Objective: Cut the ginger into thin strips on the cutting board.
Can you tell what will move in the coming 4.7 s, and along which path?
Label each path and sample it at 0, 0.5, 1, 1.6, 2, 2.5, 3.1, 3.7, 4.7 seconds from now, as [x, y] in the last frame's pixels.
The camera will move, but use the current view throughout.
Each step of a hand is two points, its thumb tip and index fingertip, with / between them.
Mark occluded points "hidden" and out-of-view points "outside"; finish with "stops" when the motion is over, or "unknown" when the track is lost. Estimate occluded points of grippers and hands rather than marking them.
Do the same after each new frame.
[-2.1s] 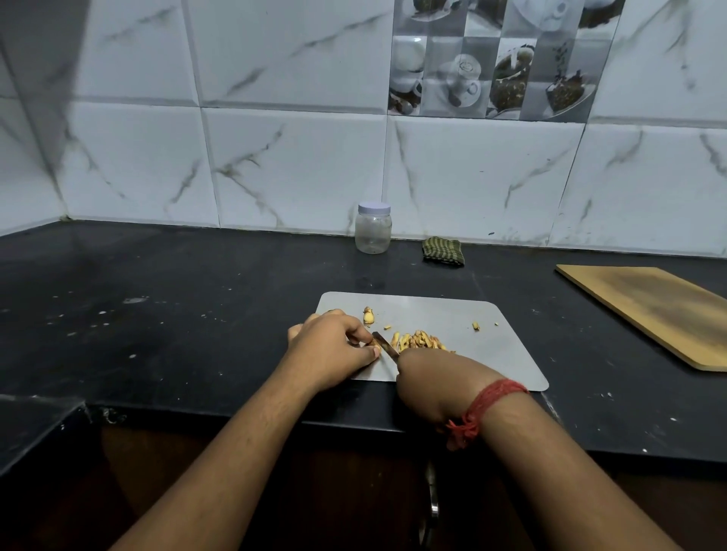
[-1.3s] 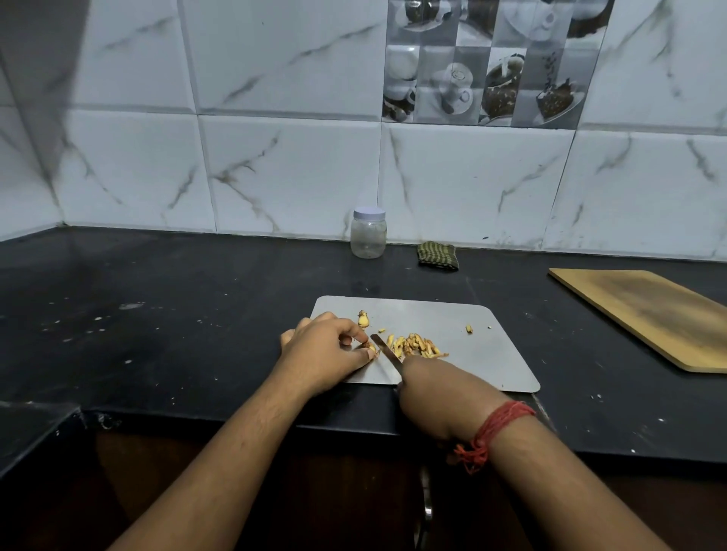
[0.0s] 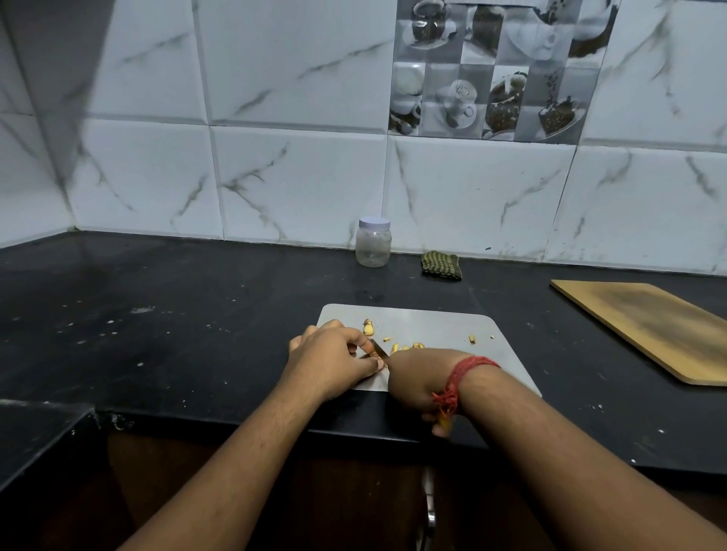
knife with yellow handle: [387, 361] [395, 366] [426, 378] [410, 355] [423, 362] [426, 361] [426, 361] [427, 361] [398, 375]
left hand: [384, 352]/[375, 349] [386, 352]/[375, 347] [382, 349]/[374, 343] [381, 347]/[377, 340] [386, 345]/[381, 340] [380, 342]/[383, 333] [381, 345]/[383, 337] [380, 350]/[368, 358] [373, 353]/[365, 345]
right hand: [415, 395]/[410, 401] [426, 399]/[420, 404] [439, 402]/[447, 416] [426, 387]/[419, 387] [427, 370]/[426, 377] [420, 367]/[424, 376] [421, 367]/[419, 369] [419, 368]/[421, 377] [414, 395]/[410, 400]

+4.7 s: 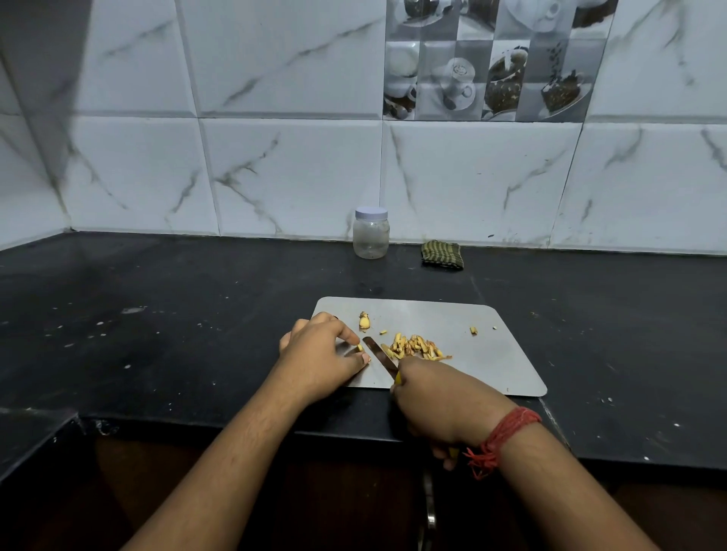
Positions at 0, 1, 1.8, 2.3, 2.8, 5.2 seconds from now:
knife with yellow handle: [393, 371] [386, 371] [383, 368] [421, 388] [477, 308] hidden
knobby ginger chunk: [365, 322] [365, 322] [365, 322] [365, 322] [367, 324] [368, 352]
left hand: [368, 349]/[359, 340] [370, 348]/[358, 346] [369, 349]/[358, 348] [369, 345]/[366, 339] [374, 305]/[374, 290] [374, 348]/[365, 345]
right hand: [409, 393]/[406, 397] [401, 403]/[405, 414] [412, 395]/[408, 405] [443, 414]/[443, 425] [465, 312]/[460, 329] unknown

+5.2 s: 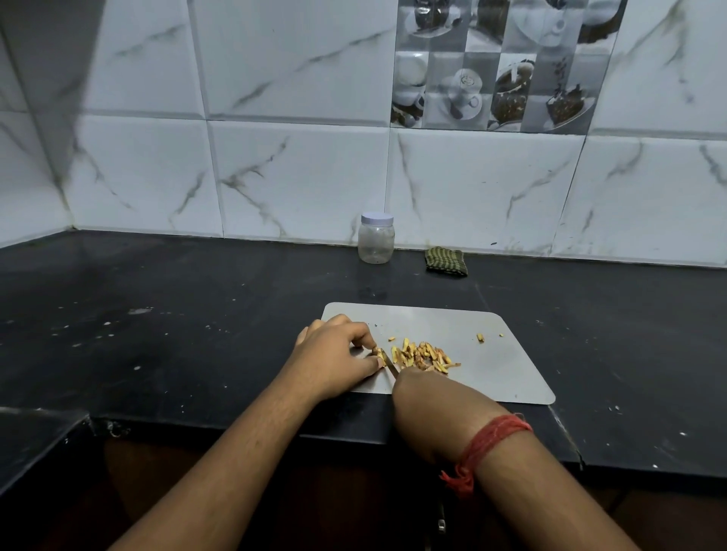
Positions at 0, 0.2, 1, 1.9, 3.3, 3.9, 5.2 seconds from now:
knife with yellow handle: hidden [409, 392] [405, 375] [416, 378] [424, 377] [428, 381] [398, 373]
left hand: [385, 353]/[376, 350] [382, 349]/[374, 344] [386, 350]/[385, 338] [386, 349]/[387, 345] [380, 348]/[390, 347] [381, 353]/[390, 351] [387, 351]/[379, 356]

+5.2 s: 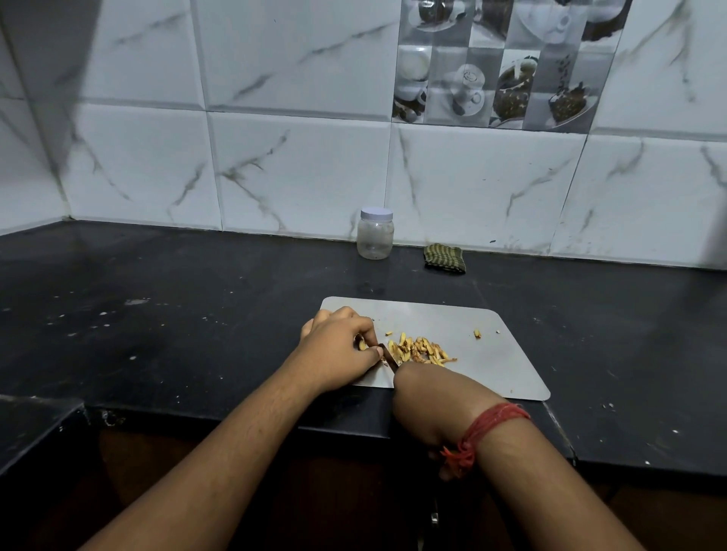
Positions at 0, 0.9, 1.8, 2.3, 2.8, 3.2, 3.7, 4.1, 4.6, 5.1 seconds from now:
knife with yellow handle: [394, 367] [447, 358] [417, 355] [388, 360] [375, 348] [376, 349] [383, 358] [391, 371] [421, 380] [443, 337]
knobby ginger chunk: [370, 350] [389, 351] [368, 347] [367, 346] [366, 347] [366, 346] [371, 351] [372, 353] [365, 349] [374, 351]
left hand: [383, 346]/[375, 351] [395, 344]/[390, 343] [367, 335]/[367, 327] [371, 336]/[364, 336] [368, 338]/[364, 341] [368, 337]/[365, 340] [372, 345]/[366, 343] [375, 347]/[367, 343] [355, 342]/[369, 334] [378, 347]/[385, 337]
right hand: [411, 412]/[409, 403] [449, 368]/[456, 382] [416, 362]/[419, 373] [392, 382]/[404, 393] [397, 403]/[392, 391] [400, 376]/[391, 386] [417, 401]/[414, 410] [425, 408]/[421, 423] [432, 397]/[432, 409] [429, 343]/[437, 360]

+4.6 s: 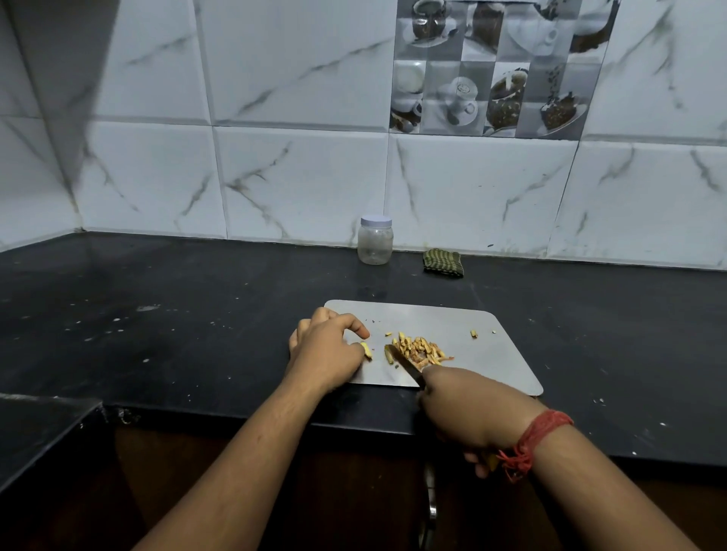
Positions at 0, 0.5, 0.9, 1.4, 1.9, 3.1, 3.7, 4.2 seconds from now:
knife with yellow handle: [418, 377] [438, 336] [415, 380] [413, 378] [405, 375] [398, 371] [448, 380] [493, 312]
knobby ginger chunk: [366, 350] [374, 351] [375, 352] [376, 355] [379, 358] [382, 365] [388, 363] hidden
left hand: [356, 343]/[368, 335] [378, 347]/[384, 338] [376, 340]/[383, 341] [382, 350]/[381, 346] [375, 345]/[379, 349] [383, 360]/[384, 360] [385, 359]/[388, 358] [380, 355]/[388, 344]
right hand: [428, 393]/[429, 404] [425, 342]/[432, 358] [422, 396]/[422, 403] [424, 403]/[423, 411] [413, 393]/[413, 403] [436, 418]/[433, 407] [463, 398]/[464, 409] [477, 310]/[476, 318]

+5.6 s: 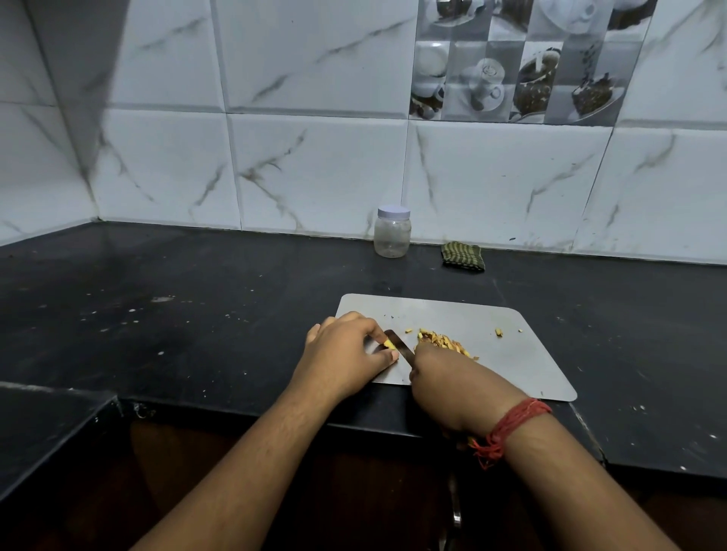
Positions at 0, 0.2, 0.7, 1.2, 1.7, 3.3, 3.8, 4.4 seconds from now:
knife with yellow handle: [409, 357] [410, 356] [405, 352] [411, 357] [410, 361] hidden hidden [444, 361]
knobby ginger chunk: [390, 345] [392, 345] [394, 347] [396, 350] [398, 358] [399, 352] [399, 351] [407, 353]
left hand: [398, 346]/[386, 340] [399, 346]/[390, 336] [396, 345]/[391, 339] [394, 337]/[388, 348] [377, 342]/[388, 344] [387, 343]/[393, 345] [389, 340]/[392, 345] [404, 344]/[401, 345]
right hand: [421, 371]/[417, 376] [424, 370]/[418, 376] [434, 372]/[427, 387] [439, 377]/[436, 393] [425, 399]/[430, 407] unknown

